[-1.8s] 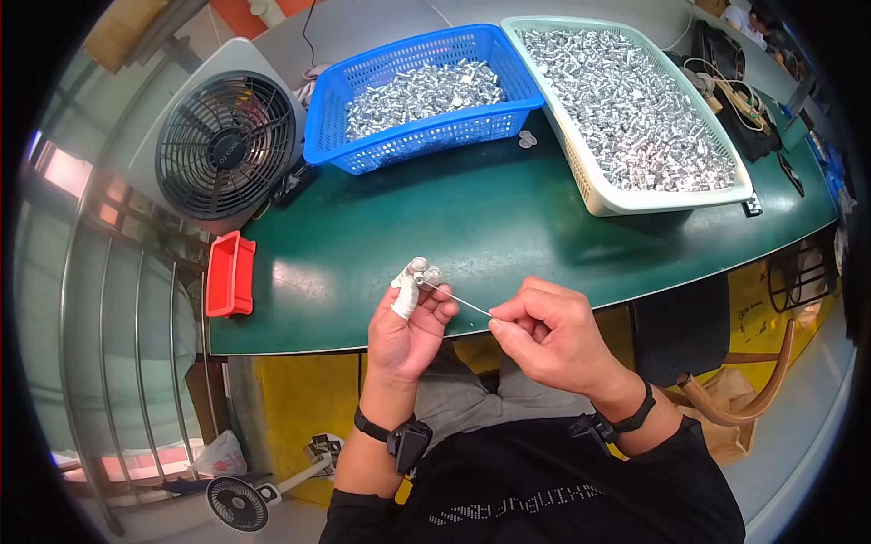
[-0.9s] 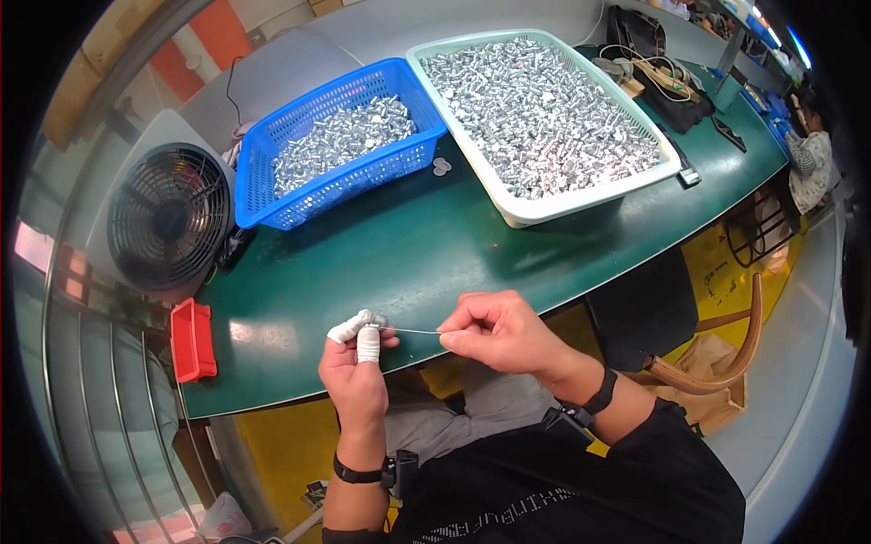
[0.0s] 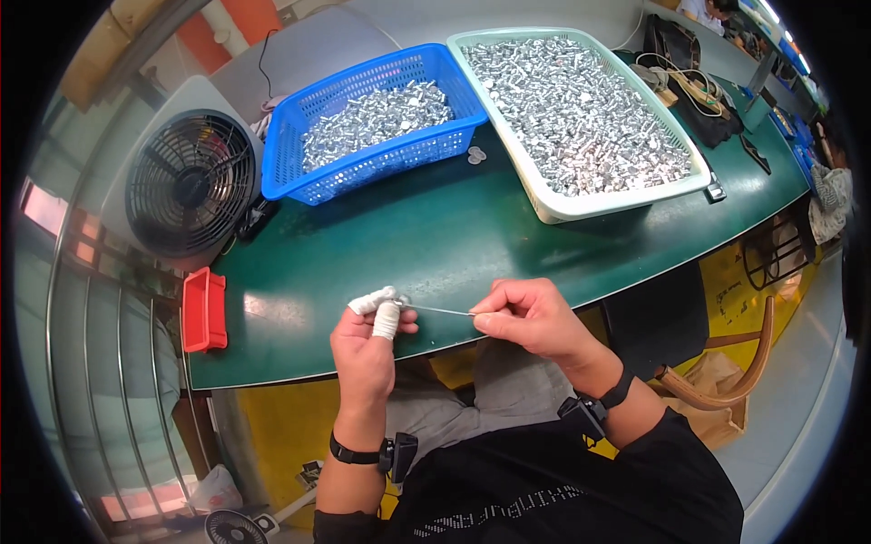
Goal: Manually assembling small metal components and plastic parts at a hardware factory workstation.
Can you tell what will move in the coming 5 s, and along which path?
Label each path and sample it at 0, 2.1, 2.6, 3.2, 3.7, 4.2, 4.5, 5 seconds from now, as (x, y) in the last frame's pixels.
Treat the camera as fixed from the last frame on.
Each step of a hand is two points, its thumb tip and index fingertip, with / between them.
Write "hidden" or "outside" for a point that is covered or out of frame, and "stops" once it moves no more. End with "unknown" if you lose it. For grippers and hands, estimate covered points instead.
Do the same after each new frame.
thin metal needle file: (444, 311) (466, 263) (466, 264) (461, 265) (452, 297) (445, 299) (445, 296) (456, 274)
small silver metal part: (399, 301) (365, 292) (387, 301) (311, 167) hidden hidden hidden hidden
small silver metal part: hidden hidden hidden hidden hidden hidden (498, 115) (379, 279)
left hand: (386, 304)/(388, 292) (352, 300)/(364, 281) (395, 313)/(377, 290) (331, 175)/(315, 159) (510, 138)/(500, 116) (502, 144)/(488, 131) (496, 133)/(492, 125) (371, 292)/(374, 274)
right hand: (481, 322)/(478, 320) (500, 289)/(499, 284) (502, 290)/(499, 286) (493, 290)/(491, 284) (479, 298)/(478, 292) (474, 309)/(472, 300) (475, 309)/(475, 300) (491, 303)/(490, 295)

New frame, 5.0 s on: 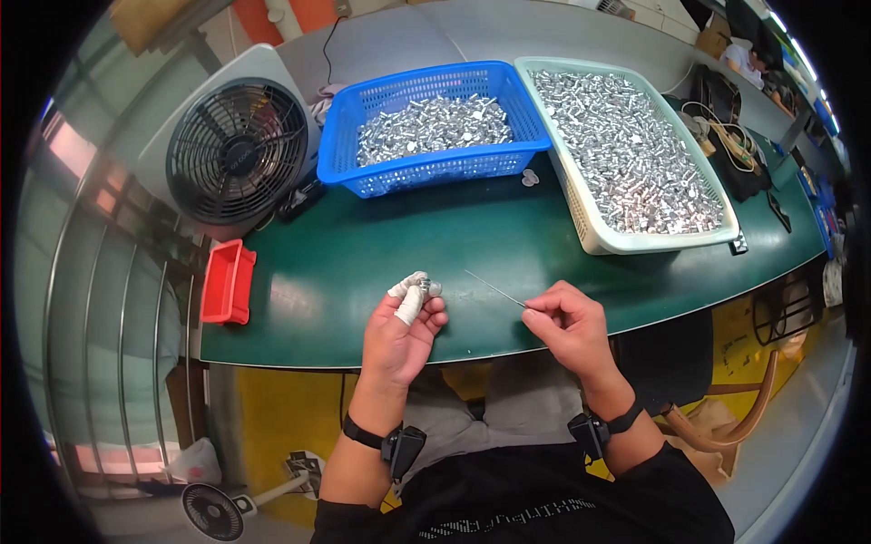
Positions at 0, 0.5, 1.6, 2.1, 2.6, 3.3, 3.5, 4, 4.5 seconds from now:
thin metal needle file: (498, 290) (473, 312) (455, 281) (454, 290) (470, 294) (492, 283) (494, 275) (482, 300) (484, 282)
small silver metal part: (423, 284) (427, 290) (443, 298) (458, 307) (466, 311) (494, 298) (504, 296) (489, 323) (458, 311)
left hand: (413, 296)/(419, 279) (414, 297)/(424, 284) (434, 310)/(439, 289) (456, 322)/(456, 298) (456, 324)/(461, 302) (367, 381)/(369, 364) (295, 432)/(292, 418) (384, 367)/(382, 343) (458, 323)/(464, 304)
right hand: (527, 322)/(527, 315) (504, 336)/(503, 330) (466, 307)/(458, 294) (469, 315)/(465, 307) (474, 319)/(471, 311) (499, 308)/(495, 296) (507, 306)/(504, 295) (499, 332)/(493, 319) (508, 329)/(499, 314)

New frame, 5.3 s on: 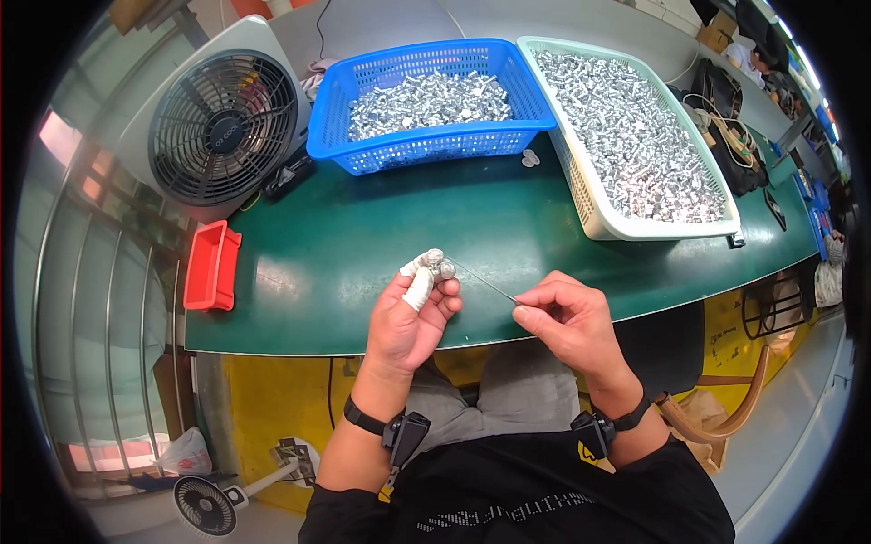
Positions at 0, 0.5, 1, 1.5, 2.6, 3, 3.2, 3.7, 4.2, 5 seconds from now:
thin metal needle file: (486, 283) (487, 296) (490, 299) (501, 272) (519, 281) (485, 295) (488, 291) (471, 293) (474, 295) (460, 297)
small silver metal part: (427, 264) (437, 272) (445, 283) hidden hidden (437, 265) (426, 266) (427, 269) (429, 269) (414, 281)
left hand: (422, 276)/(436, 257) (427, 282)/(443, 262) (436, 291)/(451, 271) (475, 262)/(484, 265) (491, 275)/(494, 268) (425, 270)/(436, 258) (412, 265)/(436, 264) (403, 262)/(439, 269) (405, 263)/(442, 270) (397, 271)/(419, 279)
right hand: (522, 313)/(520, 304) (519, 319)/(517, 317) (526, 318)/(524, 316) (528, 294)/(526, 289) (533, 298)/(538, 300) (515, 316)/(515, 311) (519, 323)/(519, 318) (502, 322)/(501, 318) (503, 319)/(501, 317) (476, 313)/(482, 311)

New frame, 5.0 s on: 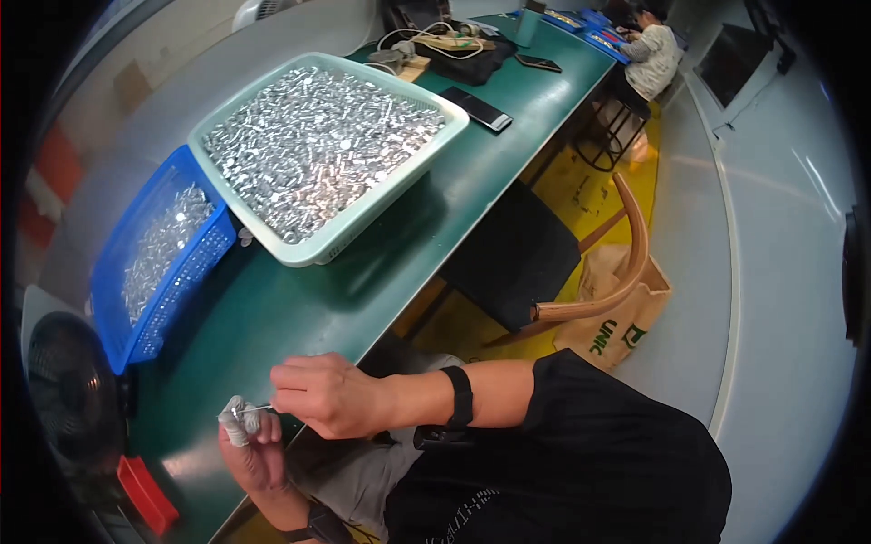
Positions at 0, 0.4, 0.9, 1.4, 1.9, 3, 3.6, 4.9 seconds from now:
thin metal needle file: (260, 407) (263, 427) (272, 419) (285, 426) (276, 370) (276, 409) (286, 405) (282, 403)
small silver metal part: (237, 412) (234, 425) (245, 417) (255, 435) (227, 412) (246, 407) (251, 406) (252, 402)
left hand: (220, 416)/(240, 407) (216, 431)/(237, 426) (226, 421)/(248, 413) (253, 434)/(258, 417) (224, 421)/(223, 402) (239, 417)/(242, 397) (251, 415)/(247, 396) (250, 408)/(252, 399)
right hand: (280, 408)/(285, 402) (289, 430)/(292, 429) (300, 424)/(304, 419) (310, 425)/(311, 427) (319, 376)/(315, 372) (308, 410)/(308, 408) (316, 403)/(318, 404) (316, 397)/(314, 397)

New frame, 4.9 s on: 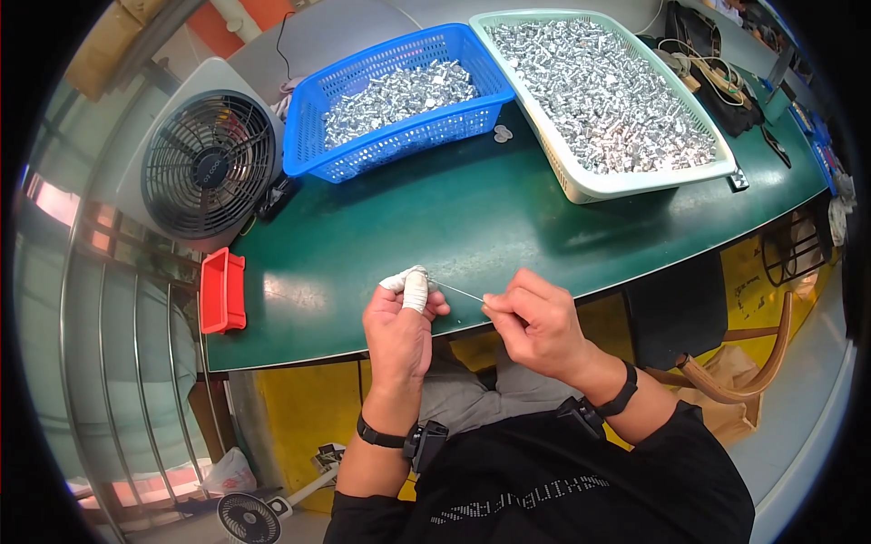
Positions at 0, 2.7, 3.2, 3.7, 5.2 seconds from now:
thin metal needle file: (460, 292) hidden hidden (501, 244) (491, 260)
small silver metal part: (423, 275) (403, 271) (399, 268) (403, 273) hidden
left hand: (418, 278)/(424, 271) (404, 283)/(401, 261) (398, 281)/(401, 259) (402, 285)/(401, 262) (545, 120)/(543, 109)

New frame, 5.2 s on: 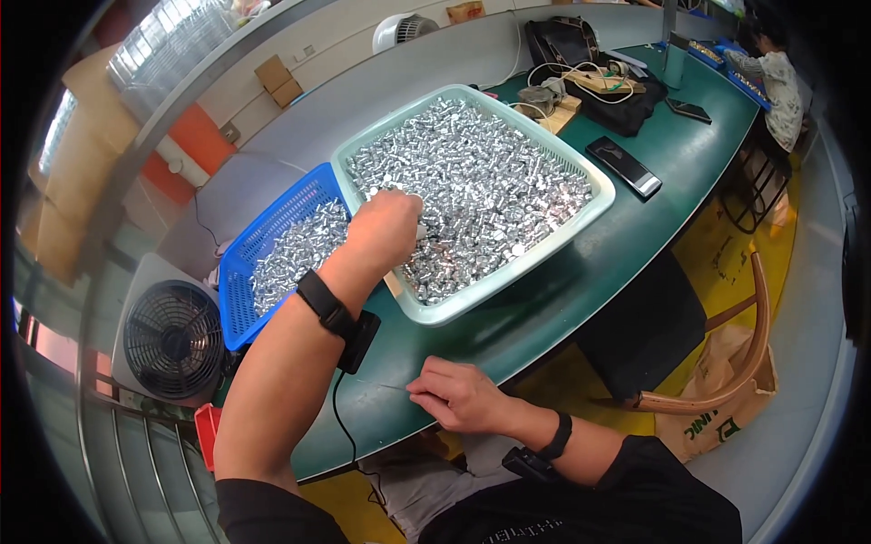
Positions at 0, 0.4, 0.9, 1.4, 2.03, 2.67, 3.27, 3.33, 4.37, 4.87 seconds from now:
thin metal needle file: (393, 386) (380, 386) (391, 385) (401, 375) (364, 408) (374, 416) (380, 416) (378, 414) (385, 407) (377, 415)
small silver metal part: hidden hidden (311, 387) (332, 395) (333, 399) (353, 416) (358, 413) (359, 410) (335, 403) (341, 406)
left hand: (413, 235)/(410, 224) (405, 230)/(404, 216) (307, 393)/(307, 375) (330, 407)/(328, 389) (331, 411)/(328, 395) (347, 426)/(349, 410) (351, 419)/(352, 415) (352, 418)/(354, 413) (336, 414)/(333, 400) (329, 408)/(346, 403)
right hand: (418, 398)/(416, 393) (412, 398)/(412, 393) (419, 391)/(415, 384) (431, 389)/(427, 383) (393, 421)/(392, 416) (397, 425)/(395, 421) (398, 429)/(399, 424) (395, 426)/(397, 422) (416, 422)/(413, 419) (405, 430)/(404, 426)

